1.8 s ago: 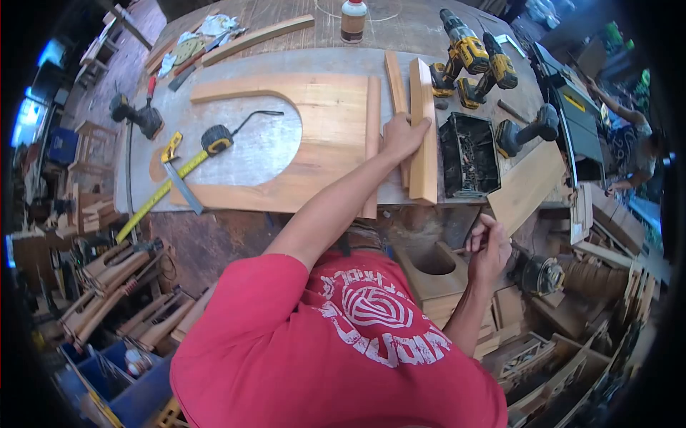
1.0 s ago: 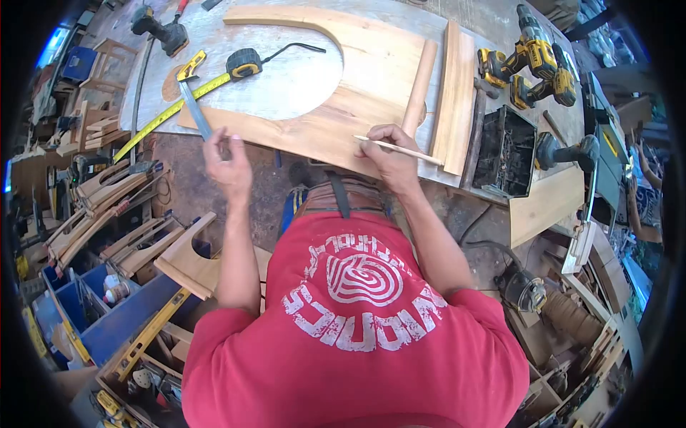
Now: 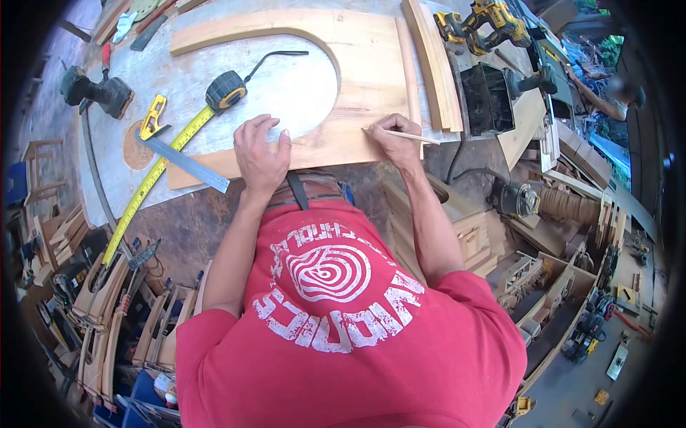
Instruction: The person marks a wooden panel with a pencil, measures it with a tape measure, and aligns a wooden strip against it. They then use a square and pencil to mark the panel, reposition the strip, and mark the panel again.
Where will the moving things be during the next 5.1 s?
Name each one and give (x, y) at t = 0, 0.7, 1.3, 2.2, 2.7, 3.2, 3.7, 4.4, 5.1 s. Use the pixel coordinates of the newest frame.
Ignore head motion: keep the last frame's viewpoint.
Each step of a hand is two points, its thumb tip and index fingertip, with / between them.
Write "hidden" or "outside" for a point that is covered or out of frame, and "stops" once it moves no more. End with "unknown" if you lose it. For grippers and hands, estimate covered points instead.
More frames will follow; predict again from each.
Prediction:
wooden pencil: (401, 135) (392, 136) (404, 44) (386, 17) (380, 17) (395, 27) (434, 118) (429, 128) (464, 141)
combination square with yellow head: (174, 156) (174, 156) (174, 156) (174, 156) (174, 156) (174, 156) (149, 164) stops
left hand: (285, 132)/(276, 120) (286, 135)/(277, 122) (288, 137)/(278, 124) (289, 134)/(281, 122) (289, 134)/(282, 121) (290, 134)/(282, 120) (209, 155)/(167, 143) (260, 155)/(234, 135) (387, 110)/(350, 94)
right hand: (371, 127)/(377, 131) (361, 128)/(368, 132) (373, 32)/(379, 38) (357, 9)/(363, 15) (353, 12)/(356, 15) (370, 15)/(376, 22) (424, 121)/(427, 123) (413, 132)/(421, 136) (441, 150)/(434, 148)

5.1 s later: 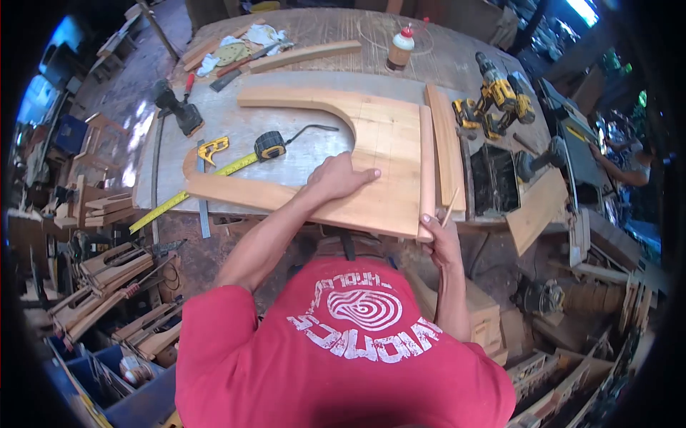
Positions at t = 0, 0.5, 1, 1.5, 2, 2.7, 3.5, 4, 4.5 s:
U-shaped wooden panel: (377, 158) (412, 145) (277, 284) (424, 171) (400, 144) (369, 177) (351, 176) (355, 185) (355, 185)
wooden pencil: (449, 210) (517, 204) (461, 259) (516, 288) (491, 317) (438, 251) (391, 230) (392, 249) (395, 249)
left hand: (378, 176)/(357, 164) (436, 239)/(393, 194) (274, 362)/(290, 328) outside/(327, 262) (392, 155)/(448, 124) (324, 168)/(351, 151) (289, 209)/(284, 203) (272, 171)/(255, 161) (226, 187)/(201, 186)
right hand: (424, 215)/(424, 217) (496, 241)/(477, 204) (437, 290)/(426, 269) (472, 298)/(471, 279) (488, 286)/(510, 278) (452, 233)/(446, 214) (408, 225)/(405, 206) (389, 246)/(397, 229) (388, 242)/(395, 227)

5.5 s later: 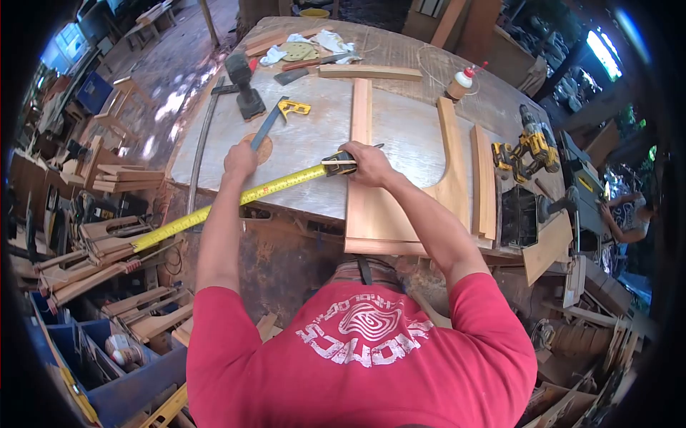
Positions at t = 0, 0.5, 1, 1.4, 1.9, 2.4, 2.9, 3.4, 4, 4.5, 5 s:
wooden pencil: (343, 162) (342, 158) (365, 176) (384, 191) (409, 211) (410, 221) (419, 195) (428, 205) (362, 152) (351, 173) (349, 171)
black and yellow tape measure: (340, 164) (334, 152) (455, 82) (384, 238) (381, 270) (373, 257) (367, 272) (367, 270) (365, 274) (362, 276) (359, 276)
left hand: (255, 152)/(248, 149) (318, 251)/(308, 242) (343, 231)/(329, 228) (389, 224)/(370, 216) (374, 244)/(385, 250) (365, 229)/(379, 239) (359, 248)/(372, 253) (356, 246)/(369, 249) stops
right hand: (350, 169)/(343, 152) (335, 165)/(337, 141) (442, 93)/(442, 77) (383, 264)/(377, 236) (399, 230)/(392, 218) (401, 236)/(398, 231) (408, 202)/(399, 219) (421, 191)/(407, 212) (363, 175)/(362, 172) (359, 198)/(360, 194) (358, 198)/(359, 193)

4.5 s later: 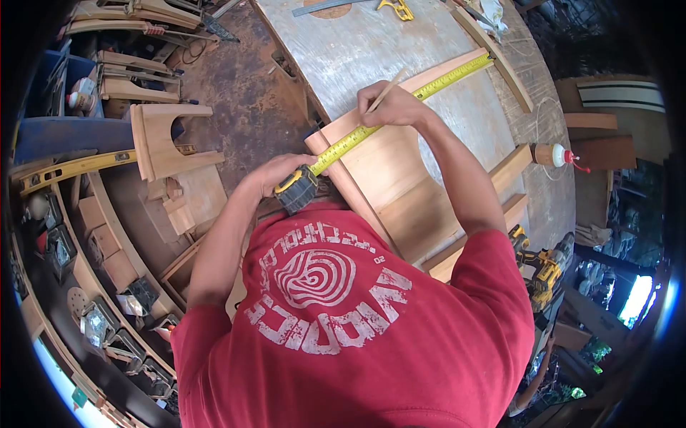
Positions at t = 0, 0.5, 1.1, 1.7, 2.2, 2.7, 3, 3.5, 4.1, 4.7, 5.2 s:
U-shaped wooden panel: (402, 171) (402, 171) (402, 171) (402, 171) (402, 171) (400, 160) (395, 152) stops
wooden pencil: (386, 91) (386, 90) (385, 92) (398, 96) (451, 251) (424, 257) (449, 253) (497, 243) (482, 218) (434, 198) (431, 197)
black and yellow tape measure: (296, 188) (294, 187) (294, 186) (295, 189) (306, 196) (293, 178) (290, 219) (337, 262) (332, 262) (328, 256) (328, 255)
left hand: (316, 157)/(322, 172) (314, 157)/(325, 175) (313, 157)/(326, 175) (315, 159)/(326, 176) (325, 165)/(333, 177) (317, 153)/(324, 168) (315, 194)/(320, 208) (359, 235)/(361, 246) (352, 236)/(355, 245) stops
right hand: (367, 119)/(373, 117) (367, 120)/(374, 117) (368, 122)/(373, 118) (379, 112)/(385, 111) (440, 224)/(438, 229) (410, 231)/(408, 235) (432, 228)/(431, 232) (478, 223)/(479, 226) (446, 220)/(452, 220) (412, 216)/(415, 213) (410, 217)/(414, 215)

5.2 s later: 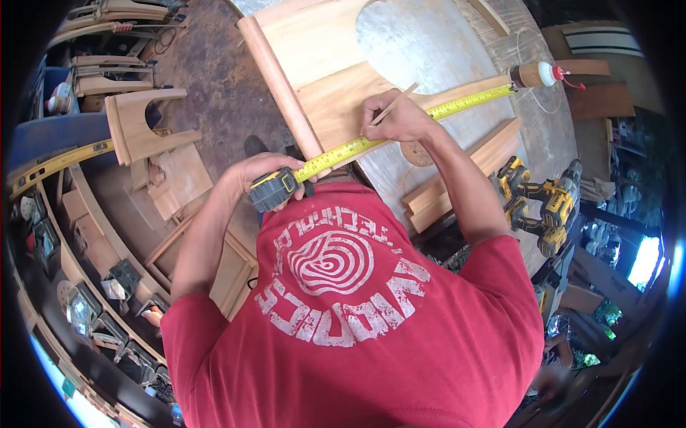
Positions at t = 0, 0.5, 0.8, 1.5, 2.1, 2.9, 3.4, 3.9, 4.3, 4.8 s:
wooden pencil: (390, 107) (388, 111) (387, 111) (386, 111) (493, 139) (473, 160) (490, 190) (384, 109) (388, 149) (408, 150)
black and yellow tape measure: (273, 188) (273, 188) (272, 188) (271, 188) (227, 126) outside outside stops
curved wooden strip: (477, 169) (477, 169) (477, 169) (477, 169) (470, 178) (475, 174) (474, 180) (336, 78) (329, 77) (353, 62)
curved wooden strip: (472, 159) (472, 159) (472, 159) (472, 159) (472, 159) (458, 153) stops
right hand: (368, 134)/(372, 131) (368, 135)/(372, 131) (368, 135)/(371, 131) (367, 133)/(372, 131) (477, 143)/(491, 151) (458, 159)/(467, 175) (461, 182)/(477, 198) (348, 117)/(360, 103) (358, 160)/(383, 145) (371, 150)/(398, 144)

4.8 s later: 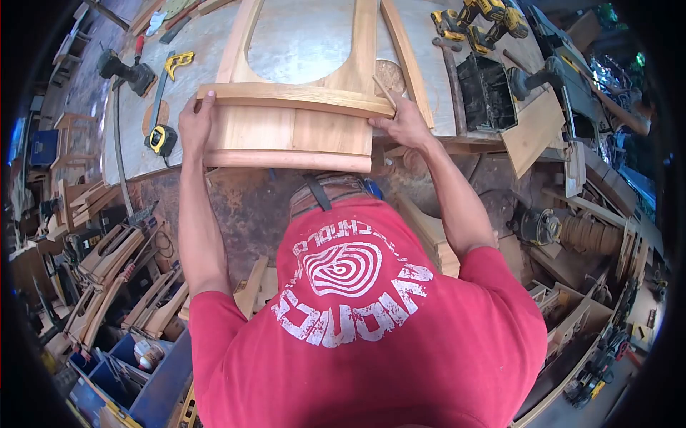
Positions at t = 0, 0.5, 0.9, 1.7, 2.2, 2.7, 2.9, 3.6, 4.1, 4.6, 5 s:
left hand: (212, 90)/(204, 92) (202, 98)/(197, 98) (205, 101)/(200, 101) (209, 106)/(202, 109) stops

